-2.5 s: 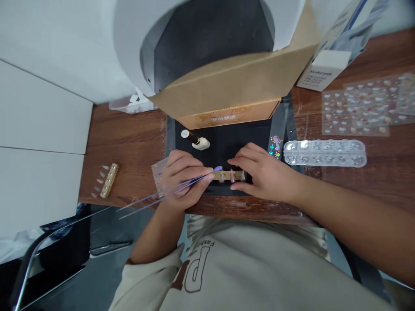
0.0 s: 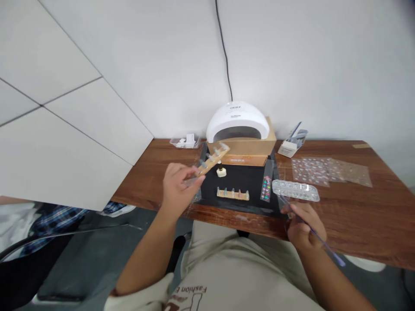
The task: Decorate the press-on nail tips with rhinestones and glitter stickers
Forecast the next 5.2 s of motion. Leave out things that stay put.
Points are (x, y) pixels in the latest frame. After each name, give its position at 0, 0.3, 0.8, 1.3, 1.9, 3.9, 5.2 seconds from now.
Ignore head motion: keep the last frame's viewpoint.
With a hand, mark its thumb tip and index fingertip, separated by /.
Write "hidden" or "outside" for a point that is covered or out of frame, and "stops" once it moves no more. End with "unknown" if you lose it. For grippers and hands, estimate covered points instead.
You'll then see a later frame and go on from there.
wooden nail tip stand: (213, 160) (220, 146) (226, 141) (232, 134) stops
long purple tweezers: hidden (316, 229) (312, 228) (310, 227) (306, 221) (266, 180) (289, 172)
clear sheet of gold glitter stickers: (196, 194) (196, 194) (196, 194) (196, 194) (196, 194) (196, 203) (227, 168)
left hand: (199, 177)/(193, 175) (222, 149)/(217, 150) (229, 139)/(223, 144) (228, 125)/(226, 113) (247, 108)/(238, 110) (200, 223)/(192, 202) (219, 176)/(222, 166)

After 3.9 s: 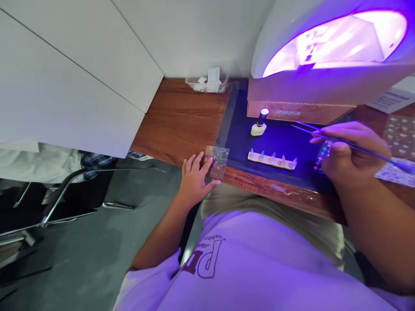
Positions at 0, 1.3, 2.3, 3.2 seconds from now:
long purple tweezers: (353, 145) outside (394, 134) (370, 145)
clear sheet of gold glitter stickers: (216, 162) (329, 121) (327, 114) (302, 125)
left hand: (220, 182)/(212, 160) (267, 131)/(277, 114) (292, 138)/(310, 111) (282, 145)/(301, 117)
right hand: (329, 143)/(324, 132) outside (383, 147)/(347, 134) (358, 167)/(332, 138)

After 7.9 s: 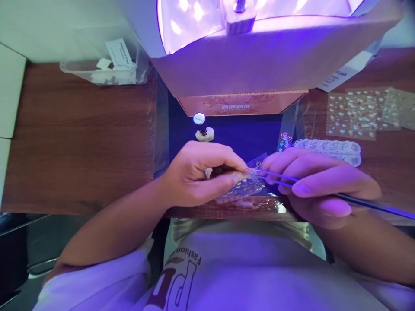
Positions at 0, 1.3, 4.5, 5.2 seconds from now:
long purple tweezers: (337, 195) (341, 187) hidden (341, 198)
left hand: (244, 177)/(249, 182) (244, 178)/(256, 159) (247, 184)/(257, 181) (251, 182)/(253, 178)
right hand: (334, 223)/(292, 198) (352, 219)/(304, 204) unknown

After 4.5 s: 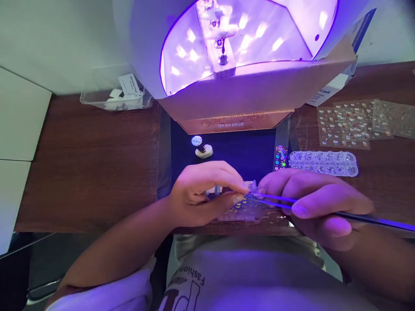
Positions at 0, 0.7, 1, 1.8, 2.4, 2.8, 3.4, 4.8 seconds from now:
long purple tweezers: hidden (328, 214) (329, 210) (329, 205) (330, 205) (329, 206) (330, 207) (324, 203)
left hand: (244, 201)/(251, 198) (247, 198)/(249, 195) (250, 200)/(250, 197) (248, 204)/(252, 204) (249, 205)/(253, 205) (249, 205)/(254, 205) (249, 207)/(254, 206) (251, 207)/(252, 202)

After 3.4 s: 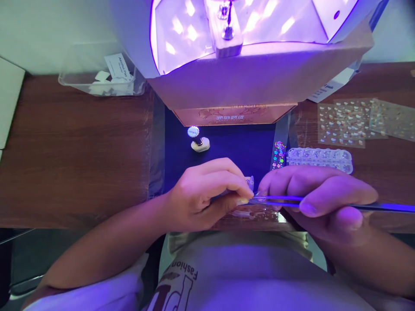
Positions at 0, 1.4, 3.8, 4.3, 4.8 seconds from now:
long purple tweezers: (337, 206) (330, 202) hidden hidden (314, 202)
clear sheet of gold glitter stickers: (248, 200) (249, 203) (250, 200) (250, 197) (252, 192)
left hand: (247, 204)/(253, 204) (250, 204)/(250, 199) (252, 194)/(252, 192) (243, 185)/(248, 184) (247, 188)/(251, 187)

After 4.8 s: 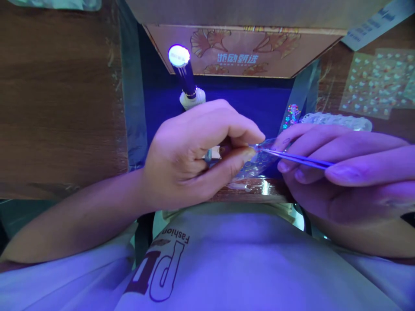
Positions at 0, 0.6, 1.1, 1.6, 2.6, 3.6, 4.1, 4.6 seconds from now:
long purple tweezers: (357, 173) (364, 174) hidden (319, 184) (273, 184) (274, 182) (273, 179) (273, 179)
clear sheet of gold glitter stickers: (254, 162) (257, 162) (73, 160) (104, 140) stops
left hand: (255, 155)/(262, 153) (249, 153)/(266, 153) (48, 114)/outside (124, 139)/(116, 103) (210, 166)/(209, 145) stops

